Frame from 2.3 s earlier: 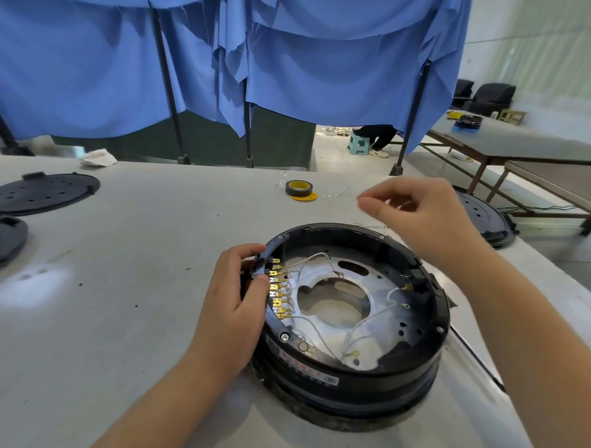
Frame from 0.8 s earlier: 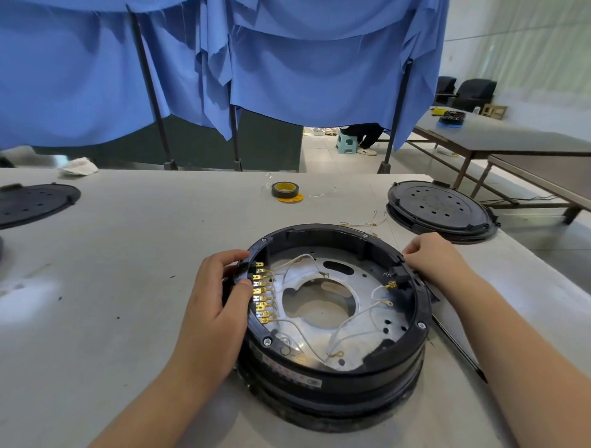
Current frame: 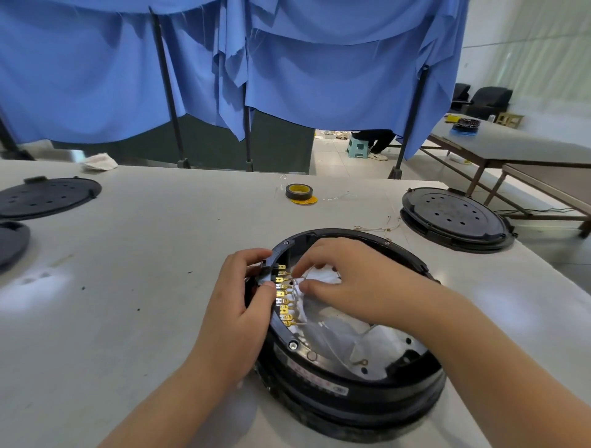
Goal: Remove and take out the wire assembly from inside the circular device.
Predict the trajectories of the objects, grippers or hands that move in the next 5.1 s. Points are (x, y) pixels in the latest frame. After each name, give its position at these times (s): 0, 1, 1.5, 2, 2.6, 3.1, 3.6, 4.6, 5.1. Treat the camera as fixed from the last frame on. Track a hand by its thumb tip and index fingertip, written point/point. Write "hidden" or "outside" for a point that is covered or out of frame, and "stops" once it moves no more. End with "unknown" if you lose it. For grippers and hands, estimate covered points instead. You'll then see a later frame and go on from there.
round black device housing: (353, 330) (362, 336) stops
short white wire assembly with brass terminals: (297, 285) (300, 294) (300, 294) (299, 291) (299, 292) (298, 294) (299, 306) hidden hidden
right hand: (296, 277)/(287, 272) (302, 287)/(288, 278) (303, 281)/(289, 278) (291, 289)/(279, 293) (291, 289)/(276, 289) (298, 283)/(283, 282) (292, 292)/(286, 297) (278, 294)/(277, 299) (277, 294)/(276, 296)

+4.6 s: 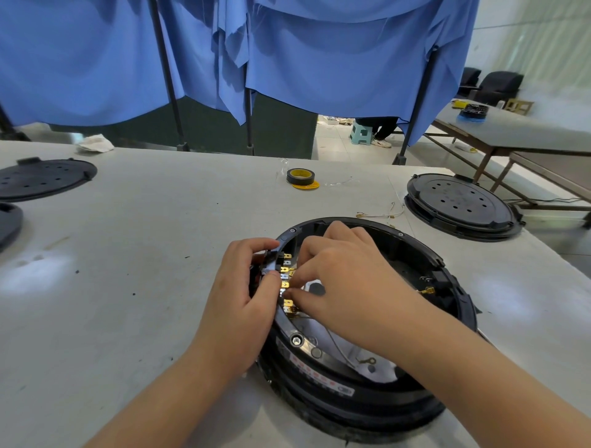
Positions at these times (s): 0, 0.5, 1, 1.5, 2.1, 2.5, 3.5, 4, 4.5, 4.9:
right hand: (277, 280)/(276, 285) (275, 280)/(275, 282) (277, 281)/(277, 281) (279, 282)/(286, 283) (279, 287)/(270, 282) (284, 284)/(288, 292) (285, 310)/(299, 321) (286, 311)/(296, 319) stops

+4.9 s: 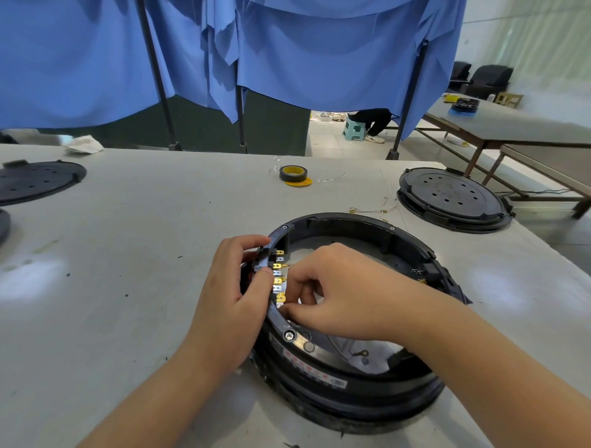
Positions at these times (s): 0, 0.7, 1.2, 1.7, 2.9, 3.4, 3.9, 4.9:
short white wire assembly with brass terminals: hidden (328, 249) (365, 258) (348, 229) hidden hidden (403, 217) (403, 217)
right hand: (279, 306)/(290, 313) (339, 217)/(338, 230) (360, 247)/(376, 256) (370, 248)/(377, 247) (393, 232)/(388, 233) (330, 223)/(322, 223) (282, 303)/(281, 305) (277, 304)/(288, 307)

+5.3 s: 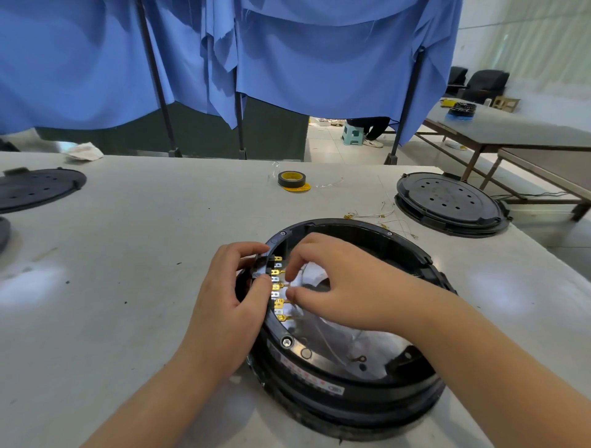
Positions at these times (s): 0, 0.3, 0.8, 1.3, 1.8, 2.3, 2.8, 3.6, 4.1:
right hand: (282, 288)/(281, 279) (281, 281)/(275, 277) (275, 273)/(273, 254) (282, 269)/(281, 260) (285, 270)/(285, 266) (292, 267)/(284, 267) (289, 268)/(281, 265) (280, 270)/(279, 269) (279, 270)/(280, 278)

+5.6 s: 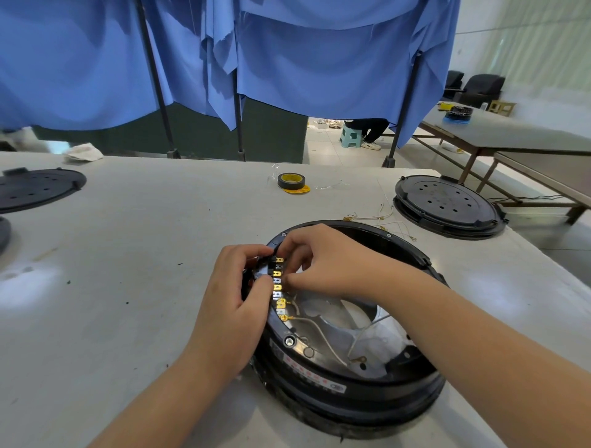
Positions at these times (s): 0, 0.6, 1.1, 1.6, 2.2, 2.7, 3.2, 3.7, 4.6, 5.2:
long white wire assembly with ring terminal: (349, 351) (349, 351) (349, 351) (348, 350) (347, 357) (348, 359) (359, 369) (428, 315) (347, 360) (350, 361)
right hand: (284, 280)/(272, 262) (286, 281)/(286, 279) (282, 284)/(287, 292) (280, 304)/(278, 309) (282, 292)/(279, 293) (286, 293)/(284, 298) (283, 290)/(279, 288) (280, 286)/(282, 291) (281, 319)/(279, 321) (283, 309)/(285, 322)

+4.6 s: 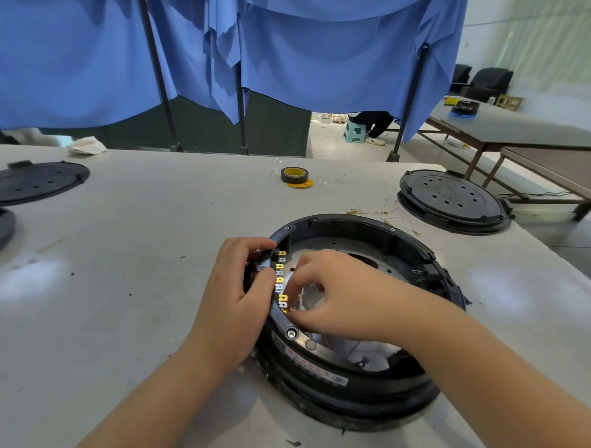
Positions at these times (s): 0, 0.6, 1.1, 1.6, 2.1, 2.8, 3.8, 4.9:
long white wire assembly with ring terminal: (349, 353) (352, 354) (353, 358) (355, 357) (354, 358) (353, 356) (354, 354) (348, 248)
right hand: (282, 312)/(280, 314) (285, 301)/(287, 314) (287, 299)/(288, 306) (288, 299)/(287, 308) (287, 300)/(293, 307) (283, 301)/(297, 309) (298, 302)/(292, 310) (315, 183)/(312, 184)

